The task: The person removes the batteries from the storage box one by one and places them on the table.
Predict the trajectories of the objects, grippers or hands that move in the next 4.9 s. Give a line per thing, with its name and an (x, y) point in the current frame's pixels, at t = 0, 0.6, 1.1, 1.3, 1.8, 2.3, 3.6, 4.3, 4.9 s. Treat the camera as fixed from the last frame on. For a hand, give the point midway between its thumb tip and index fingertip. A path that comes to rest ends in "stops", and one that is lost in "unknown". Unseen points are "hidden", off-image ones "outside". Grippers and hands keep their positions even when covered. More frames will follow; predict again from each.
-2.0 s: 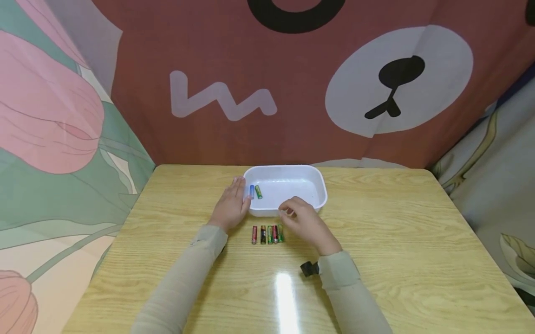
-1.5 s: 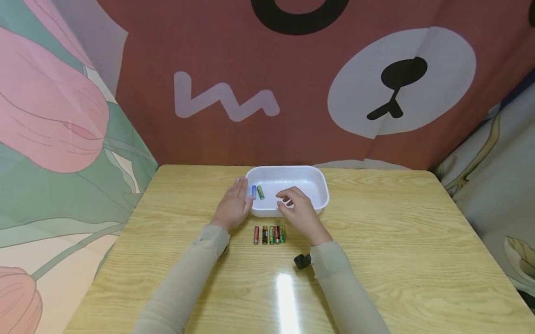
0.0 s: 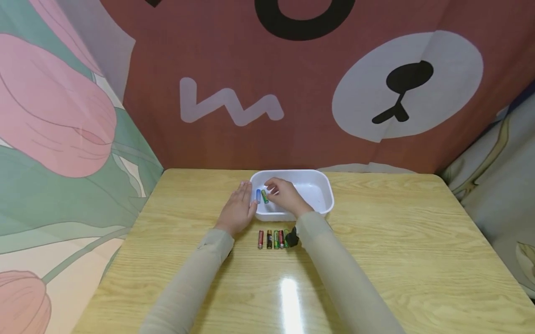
right hand: (267, 191) (265, 194) (265, 197) (266, 198) (265, 200) (264, 201) (266, 200) (269, 199) (272, 200)

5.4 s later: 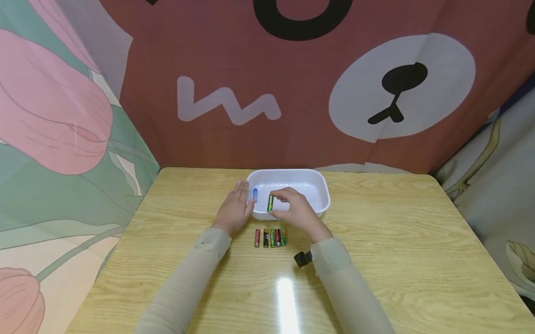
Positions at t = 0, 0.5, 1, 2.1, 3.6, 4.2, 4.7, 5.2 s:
green battery: (271, 203) (275, 209) (281, 217) (288, 232) (290, 236) stops
right hand: (272, 203) (277, 210) (283, 218) (290, 233) (291, 238) stops

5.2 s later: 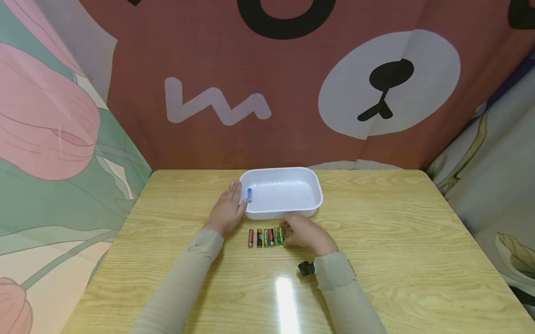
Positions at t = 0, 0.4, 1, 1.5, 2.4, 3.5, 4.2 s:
right hand: (285, 236) (284, 226) (279, 197) (269, 188) (255, 189) (253, 196) (251, 198)

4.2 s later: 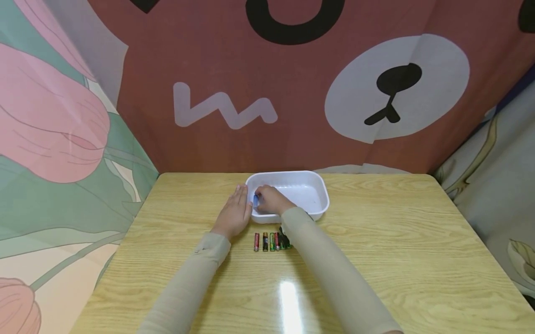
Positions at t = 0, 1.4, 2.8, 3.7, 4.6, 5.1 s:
blue battery: (256, 200) (263, 201) (279, 212) (293, 229) (295, 236) (295, 238)
right hand: (257, 202) (264, 202) (282, 212) (296, 230) (298, 239) (296, 240)

